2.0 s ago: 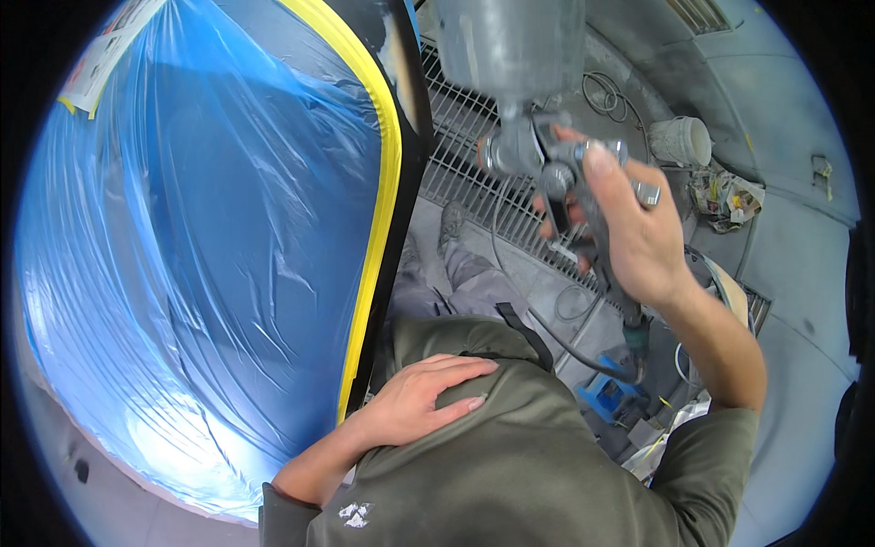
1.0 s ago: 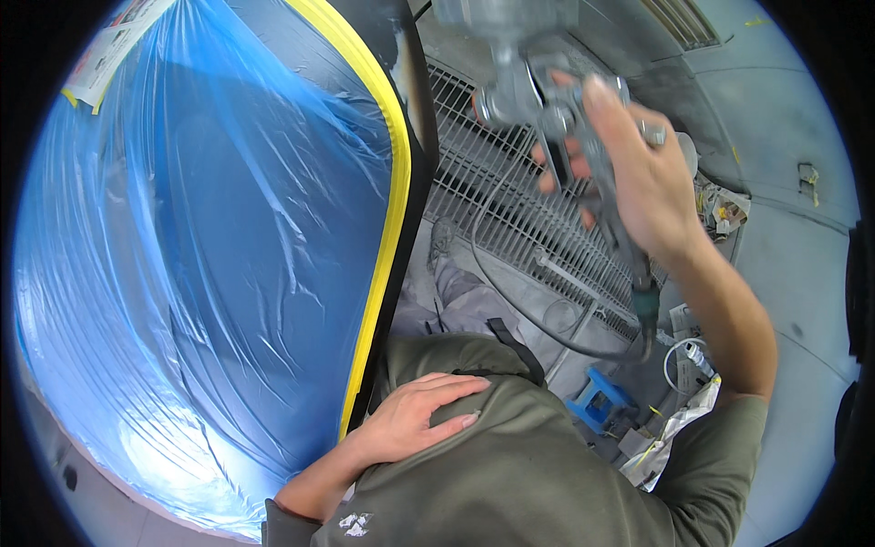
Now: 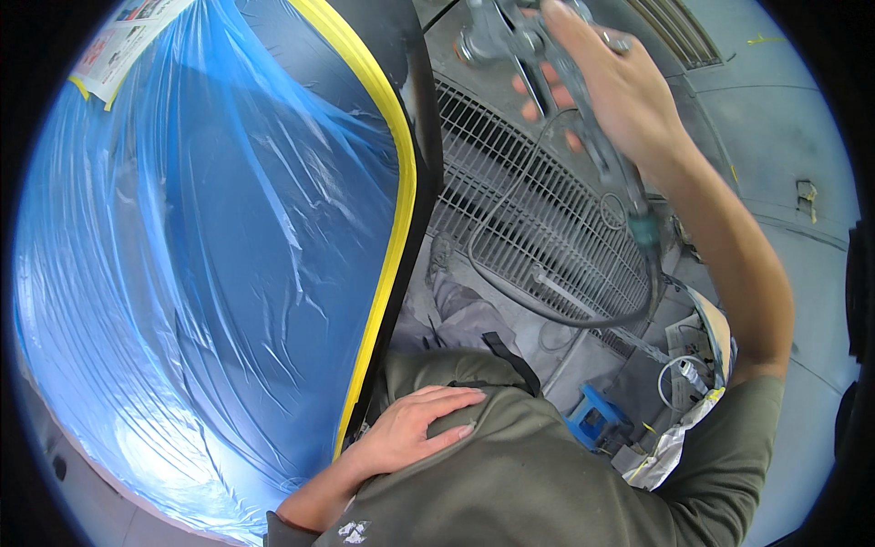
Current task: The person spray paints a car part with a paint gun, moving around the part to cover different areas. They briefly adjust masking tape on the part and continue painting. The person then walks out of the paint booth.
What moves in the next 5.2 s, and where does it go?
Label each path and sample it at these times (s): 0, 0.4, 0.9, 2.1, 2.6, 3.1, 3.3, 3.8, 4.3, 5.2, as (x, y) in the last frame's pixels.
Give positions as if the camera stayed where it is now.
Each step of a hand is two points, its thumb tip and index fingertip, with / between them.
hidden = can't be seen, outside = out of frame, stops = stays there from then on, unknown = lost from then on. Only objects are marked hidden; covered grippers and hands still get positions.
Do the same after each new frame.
grey paint spray gun with cup: (520, 38) (534, 152) (535, 34) (531, 34) (540, 180) (543, 34) (526, 33) (497, 27) (496, 8) outside
right hand: (545, 5)/(524, 38) (574, 141)/(536, 139) outside/(490, 12) outside/(496, 25) (586, 170)/(545, 167) outside outside/(503, 30) outside/(508, 46) outside/(521, 36) outside/(531, 26)

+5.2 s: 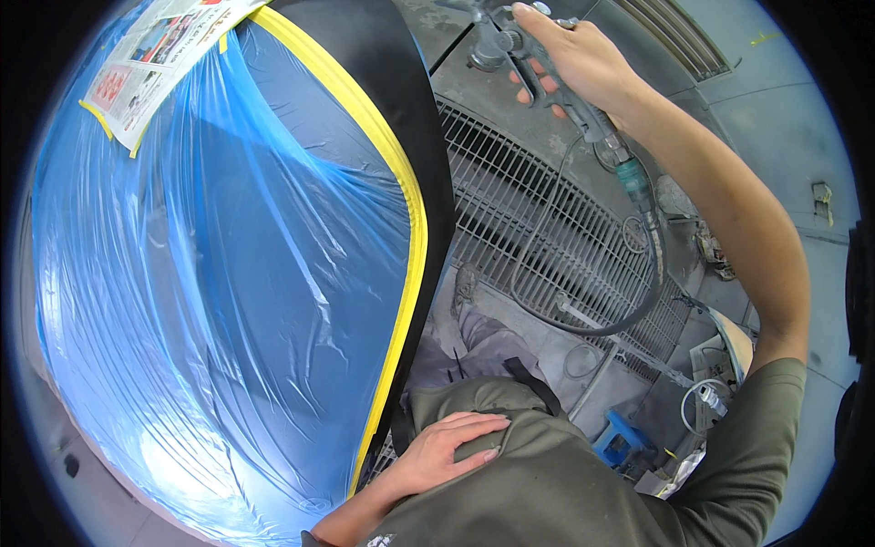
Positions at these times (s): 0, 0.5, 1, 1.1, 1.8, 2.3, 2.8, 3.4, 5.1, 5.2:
grey paint spray gun with cup: (509, 38) (471, 26) (474, 23) (454, 21) (500, 27) (464, 16) (485, 16) (503, 127) (516, 261) (517, 274)
right hand: (517, 10)/(531, 67) outside/(485, 45) outside/(500, 42) outside/(472, 43) outside/(516, 46) outside/(478, 28) outside/(499, 28) (527, 103)/(530, 159) (549, 241)/(543, 288) (548, 258)/(543, 302)

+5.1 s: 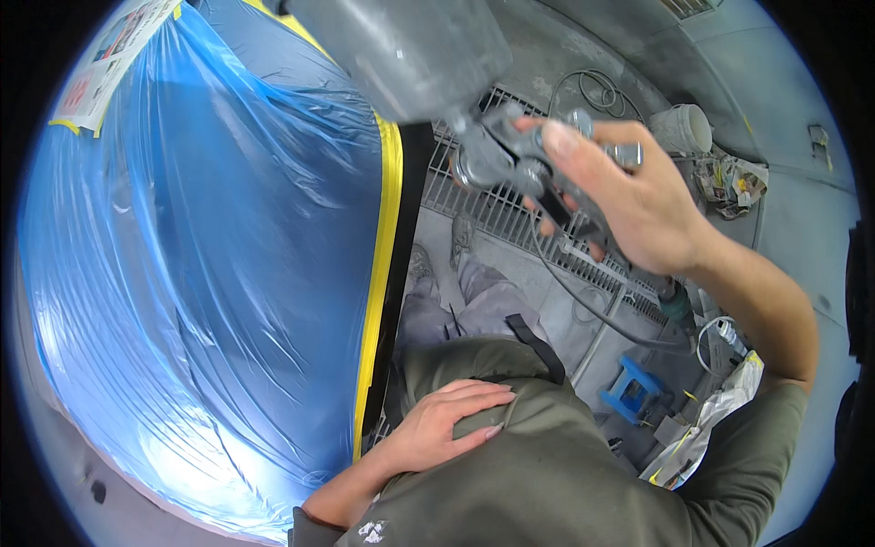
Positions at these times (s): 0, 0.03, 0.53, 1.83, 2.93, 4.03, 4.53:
grey paint spray gun with cup: (499, 144) (503, 159) (504, 91) (589, 238) (534, 159) outside outside
left hand: (492, 432)/(512, 395) (491, 432)/(512, 396) (492, 437)/(514, 403) (485, 442)/(498, 408) (508, 425)/(524, 390) unknown
right hand: (533, 108)/(538, 180) (536, 127)/(540, 196) (541, 59)/(510, 95) (624, 247)/(586, 241) (606, 126)/(538, 153) outside outside

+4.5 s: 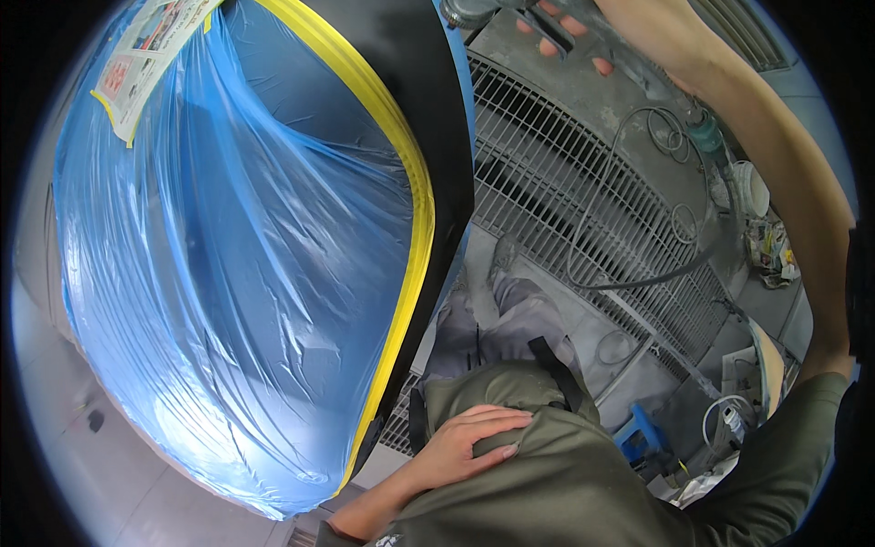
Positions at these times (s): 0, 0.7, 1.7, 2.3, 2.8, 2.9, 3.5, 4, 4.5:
grey paint spray gun with cup: (567, 14) (555, 254) (575, 96) (584, 162) (611, 74) (592, 67) (610, 72) (592, 191) (568, 270)
left hand: (514, 452)/(529, 422) (487, 467)/(508, 439) (497, 465)/(515, 437) (495, 462)/(514, 433) (515, 453)/(530, 420) (516, 449)/(532, 417) (548, 438)/(561, 406) (550, 451)/(561, 421) (499, 479)/(511, 456)
right hand: outside/(531, 16) (621, 239)/(571, 243) (624, 44)/(590, 113) (646, 134)/(585, 152) outside/(577, 39) (645, 30)/(596, 69) (666, 30)/(606, 77) (660, 181)/(577, 168) (626, 280)/(562, 257)

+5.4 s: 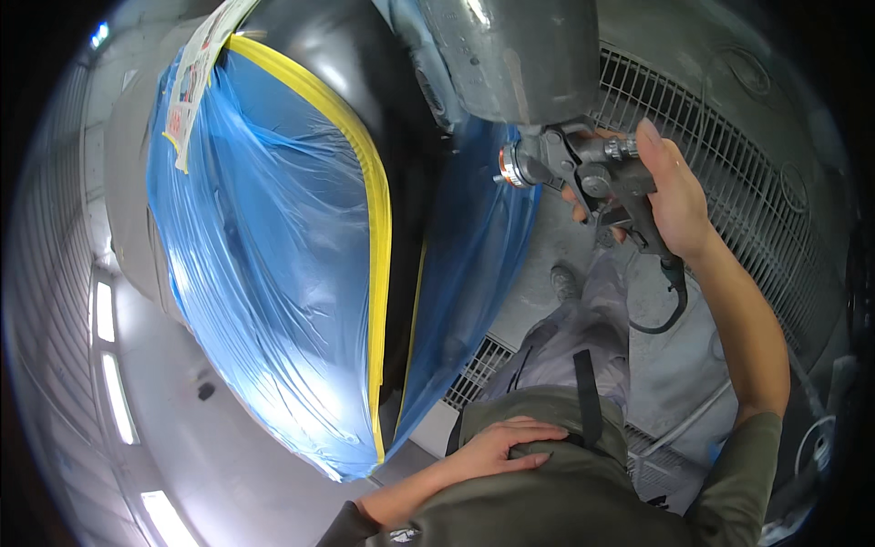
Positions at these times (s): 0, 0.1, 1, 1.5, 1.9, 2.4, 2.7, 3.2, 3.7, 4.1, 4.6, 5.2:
grey paint spray gun with cup: (563, 150) (559, 143) outside (679, 55) (746, 207) (745, 173) (737, 196) (676, 316) (638, 325) (653, 313) (677, 286) (686, 284)
left hand: (543, 464)/(563, 436) (550, 459)/(570, 430) (613, 419)/(635, 377) (528, 386)/(550, 366) (551, 359)/(556, 348) (568, 316)/(549, 295) (589, 372)/(584, 355) (515, 413)/(517, 404) (467, 435)/(471, 426) (475, 434)/(477, 426) (501, 422)/(503, 417) (531, 393)/(535, 389)
right hand: (634, 107)/(566, 141) (635, 103)/(562, 128) outside unknown

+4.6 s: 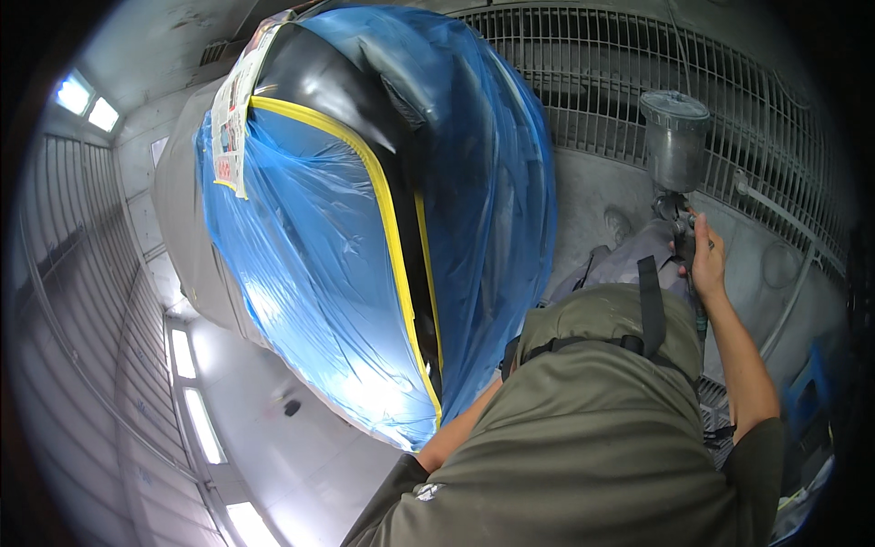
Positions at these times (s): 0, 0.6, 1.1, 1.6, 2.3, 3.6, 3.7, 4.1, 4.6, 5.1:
grey paint spray gun with cup: (671, 194) (677, 188) (698, 157) (687, 121) (685, 103) outside outside outside outside outside
left hand: (542, 362)/(549, 361) (565, 328)/(574, 329) (573, 308)/(583, 313) (584, 320)/(599, 329) (579, 303)/(599, 313) (630, 115)/(632, 117) (666, 99)/(668, 104) (749, 61)/(753, 71) (714, 110)/(713, 119) (655, 210)/(657, 209)
right hand: (702, 213)/(684, 211) (711, 206)/(692, 204) (727, 177)/(704, 178) (714, 128)/(697, 141) (710, 103)/(691, 120) outside outside outside outside outside

